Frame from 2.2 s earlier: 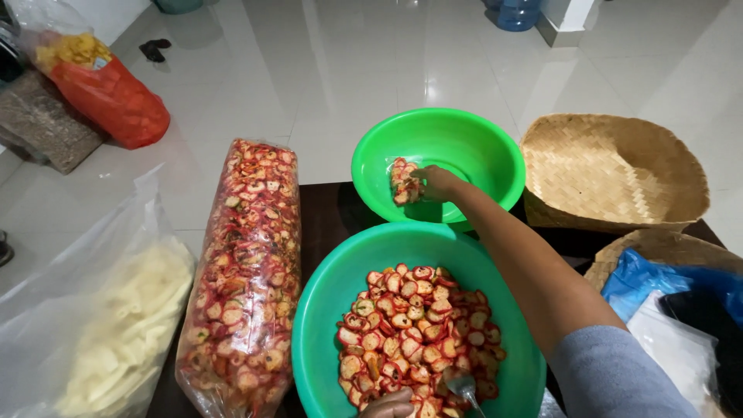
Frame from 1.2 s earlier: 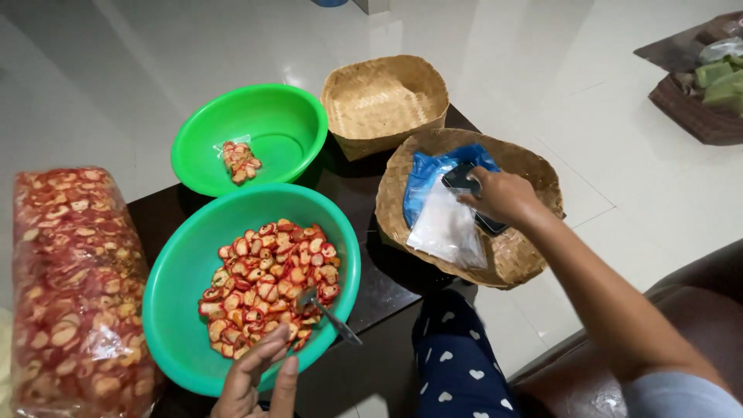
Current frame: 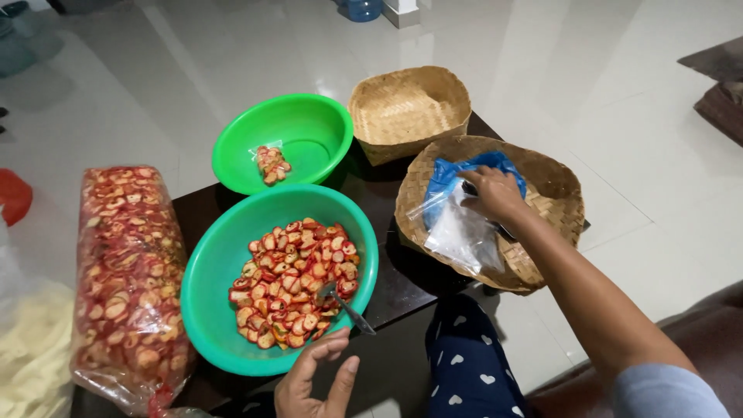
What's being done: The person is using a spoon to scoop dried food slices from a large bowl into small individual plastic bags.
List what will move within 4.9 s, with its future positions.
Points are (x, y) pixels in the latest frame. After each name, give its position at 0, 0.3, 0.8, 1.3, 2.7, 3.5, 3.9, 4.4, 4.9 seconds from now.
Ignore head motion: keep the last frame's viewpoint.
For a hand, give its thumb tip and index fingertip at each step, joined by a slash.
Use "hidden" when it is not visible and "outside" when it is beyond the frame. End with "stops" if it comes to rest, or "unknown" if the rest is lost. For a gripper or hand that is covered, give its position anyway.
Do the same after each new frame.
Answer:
small clear plastic bag: hidden (446, 227) (447, 191) (388, 306) (352, 368) (350, 347) (365, 364) (351, 369) (343, 400)
left hand: (353, 355)/(347, 343) (371, 356)/(365, 342) (363, 330)/(356, 307) (361, 320)/(350, 296) (342, 341)/(356, 323) (349, 350)/(353, 330) (343, 352)/(346, 333) (304, 372)/(288, 317) (292, 378)/(316, 339)
right hand: (461, 202)/(454, 177) (430, 207)/(419, 196) (456, 171)/(453, 167) (414, 284)/(405, 261) (360, 314)/(350, 288) (353, 324)/(353, 322) (379, 282)/(377, 279) (384, 268)/(375, 263) (363, 292)/(352, 279)

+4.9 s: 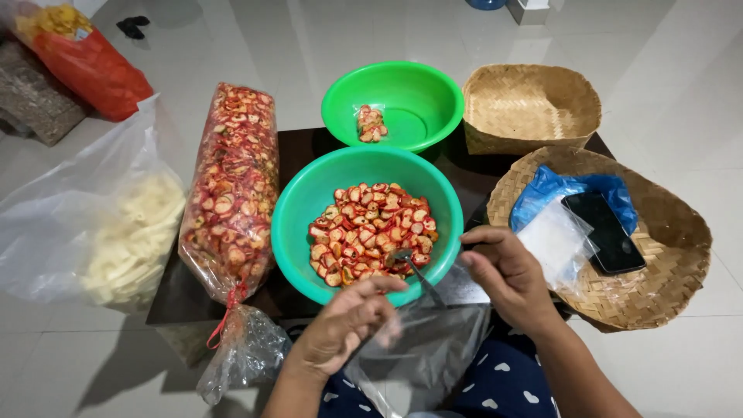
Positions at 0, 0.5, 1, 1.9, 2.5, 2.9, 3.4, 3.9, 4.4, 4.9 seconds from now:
small clear plastic bag: (420, 348) (420, 335) (418, 310) (387, 263) (388, 280) (416, 329) (402, 356) (377, 345) (308, 337) (287, 333)
metal spoon: (418, 274) (418, 274) (418, 274) (418, 274) (418, 274) (418, 274) (418, 274) (418, 274) (418, 274) (420, 240)
left hand: (383, 310)/(403, 287) (431, 326)/(435, 309) (418, 313)/(416, 286) (405, 295)/(376, 223) (401, 292)/(375, 236) (283, 293)/(382, 256) (400, 405)/(423, 339) (374, 378)/(390, 331) (313, 359)/(334, 299) (291, 356)/(312, 300)
right hand: (467, 260)/(460, 244) (465, 260)/(455, 242) (435, 325)/(432, 278) (443, 286)/(416, 279) (445, 301)/(409, 284) (443, 328)/(414, 337) (412, 383)/(404, 388) (419, 330)/(415, 339) (420, 235)/(397, 236) (407, 244)/(408, 246)

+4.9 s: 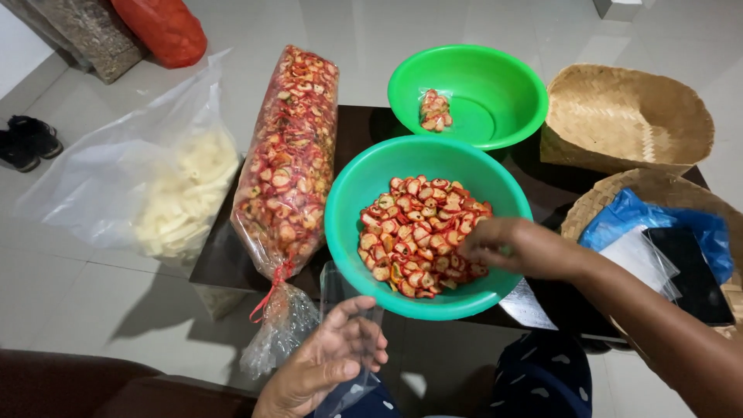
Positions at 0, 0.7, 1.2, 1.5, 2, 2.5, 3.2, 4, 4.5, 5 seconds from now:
metal spoon: (490, 254) (502, 203) (500, 198) (493, 200) (488, 198) (487, 198) (470, 212) (467, 209) (448, 225) (452, 221)
right hand: (475, 256)/(475, 258) (510, 199)/(508, 208) (517, 182)/(516, 187) (508, 184)/(505, 188) (502, 183)/(499, 187) (498, 184)/(494, 187) (477, 195)/(472, 201) (471, 185)/(470, 194) (455, 210)/(458, 216) (464, 199)/(461, 208)

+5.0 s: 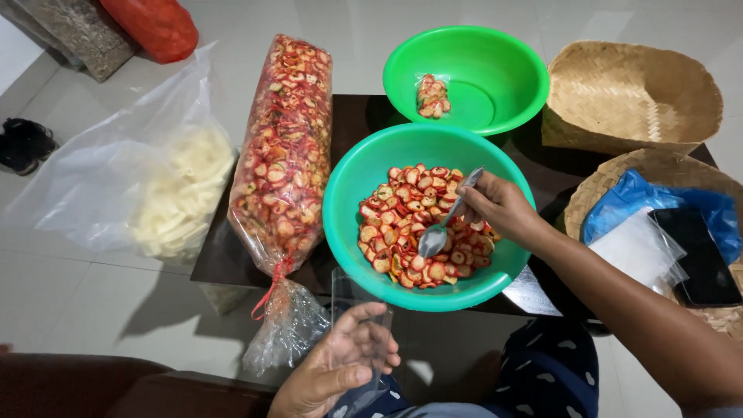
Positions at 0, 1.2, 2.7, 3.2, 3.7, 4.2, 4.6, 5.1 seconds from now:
small clear plastic bag: (361, 340) (390, 337) (420, 342) (423, 333) (375, 340) (382, 341) (390, 342) (390, 344)
metal spoon: (452, 212) (488, 195) (437, 275) (449, 249) (488, 187) (471, 200) (468, 205) (465, 203)
red-edged dried slice: hidden (449, 244) (424, 336) (420, 373) (386, 394) (393, 398) (399, 402) (400, 405)
left hand: (369, 370)/(383, 308) (401, 368)/(418, 310) (418, 334)/(462, 302) (420, 344)/(458, 303) (379, 365)/(404, 304) (378, 366)/(410, 308) (385, 371)/(418, 313) (388, 372)/(420, 317)
right hand: (463, 189)/(460, 199) (504, 159)/(499, 166) (441, 253)/(437, 267) (465, 218)/(455, 228) (502, 166)/(498, 167) (487, 184)/(482, 195) (479, 187)/(471, 200) (472, 182)/(469, 191)

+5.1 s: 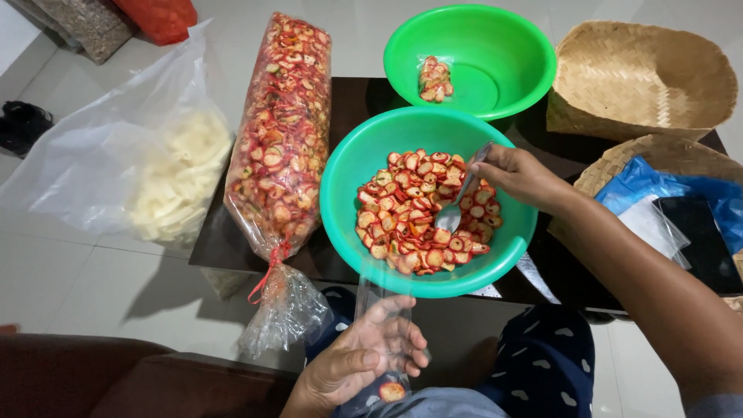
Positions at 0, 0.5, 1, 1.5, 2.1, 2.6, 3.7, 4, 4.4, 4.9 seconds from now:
small clear plastic bag: (383, 331) (383, 332) (391, 330) (417, 327) (426, 318) (428, 308) (416, 232) (386, 229) (353, 240) (353, 230)
metal spoon: (464, 189) (458, 196) (476, 174) (462, 203) (429, 250) (436, 250) (437, 168) (524, 96) (508, 150) (445, 192)
red-edged dried slice: (391, 391) (391, 392) (399, 387) (421, 385) (431, 372) (436, 365) (400, 284) (373, 279) (348, 292) (357, 284)
red-edged dried slice: (441, 236) (433, 242) (442, 227) (432, 273) (420, 323) (413, 356) (385, 274) (358, 273) (330, 286) (339, 279)
left hand: (379, 359)/(414, 304) (378, 358)/(414, 304) (387, 347)/(425, 297) (415, 342)/(456, 295) (419, 323)/(462, 286) (420, 316)/(475, 273) (380, 254)/(387, 235) (350, 255)/(357, 238) (319, 269)/(323, 253) (326, 262)/(331, 245)
right hand: (472, 168)/(469, 177) (461, 174)/(471, 186) (488, 138)/(492, 155) (469, 169)/(461, 179) (429, 228)/(427, 236) (436, 223)/(432, 233) (460, 131)/(456, 140) (553, 70)/(548, 92) (520, 147)/(517, 143) (456, 201)/(454, 189)

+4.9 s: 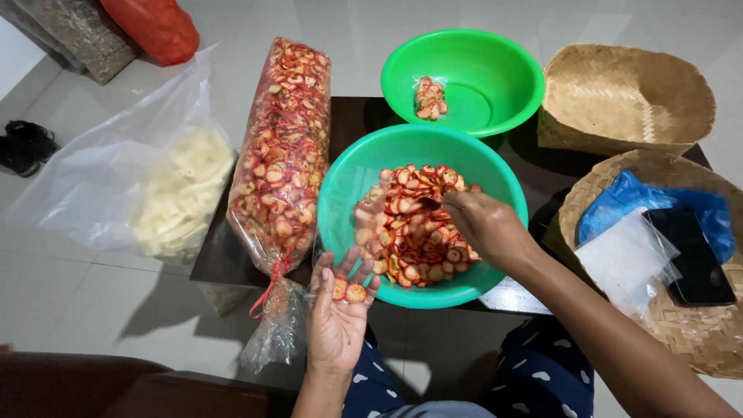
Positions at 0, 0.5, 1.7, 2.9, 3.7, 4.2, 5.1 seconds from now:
small clear plastic bag: (352, 242) (356, 240) (350, 247) (413, 271) (429, 280) (432, 275) (398, 273)
metal spoon: (439, 204) (473, 197) (438, 204) (500, 188) (469, 227) (453, 238) (477, 178)
red-edged dried slice: (355, 294) (361, 291) (353, 298) (383, 324) (399, 327) (406, 323) (376, 320)
red-edged dried slice: (338, 289) (342, 286) (335, 294) (372, 311) (388, 311) (396, 307) (362, 305)
red-edged dried slice: hidden hidden (401, 227) (452, 233) (433, 280) (421, 292) (383, 303)
left hand: (326, 272)/(330, 256) (330, 269)/(336, 252) (323, 277)/(327, 261) (370, 290)/(380, 271) (390, 286)/(403, 272) (396, 280)/(411, 264) (361, 281)/(376, 264)
right hand: (450, 212)/(448, 201) (494, 194)/(490, 193) (454, 183)/(448, 192) (532, 147)/(519, 159) (485, 193)/(477, 201) (467, 210)/(459, 236) (511, 145)/(498, 160)

